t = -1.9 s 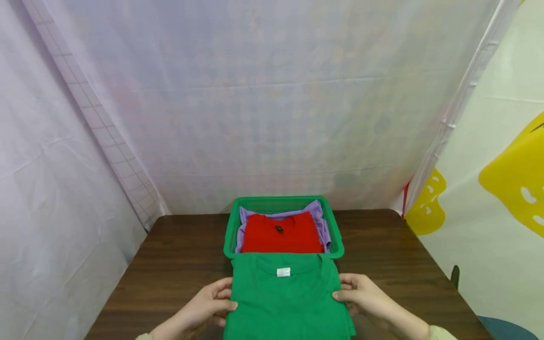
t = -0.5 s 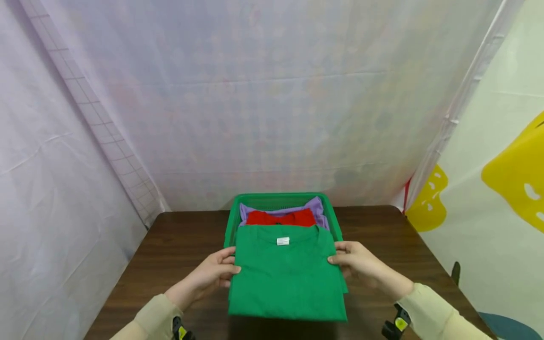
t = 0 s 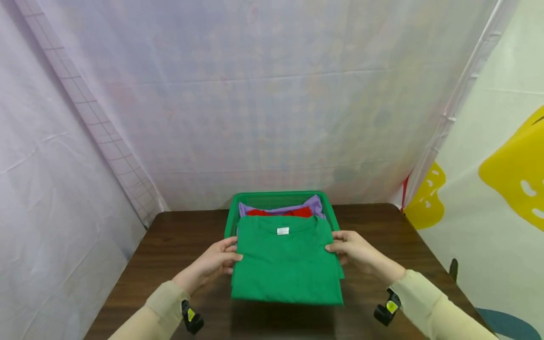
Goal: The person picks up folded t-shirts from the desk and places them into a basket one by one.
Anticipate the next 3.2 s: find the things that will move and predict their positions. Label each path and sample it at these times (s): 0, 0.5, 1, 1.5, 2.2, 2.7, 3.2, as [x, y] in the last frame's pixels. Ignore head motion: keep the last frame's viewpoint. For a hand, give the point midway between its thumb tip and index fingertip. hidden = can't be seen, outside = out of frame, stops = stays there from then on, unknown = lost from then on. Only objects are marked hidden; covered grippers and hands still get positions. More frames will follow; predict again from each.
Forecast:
folded green t-shirt: [286, 257] [285, 246] [282, 238] [282, 227] [280, 215] [281, 208] [281, 203]
left hand: [252, 244] [250, 235] [248, 225] [248, 217] [249, 205] [250, 198] [250, 195]
right hand: [329, 243] [327, 233] [325, 226] [324, 216] [321, 202] [322, 194] [322, 190]

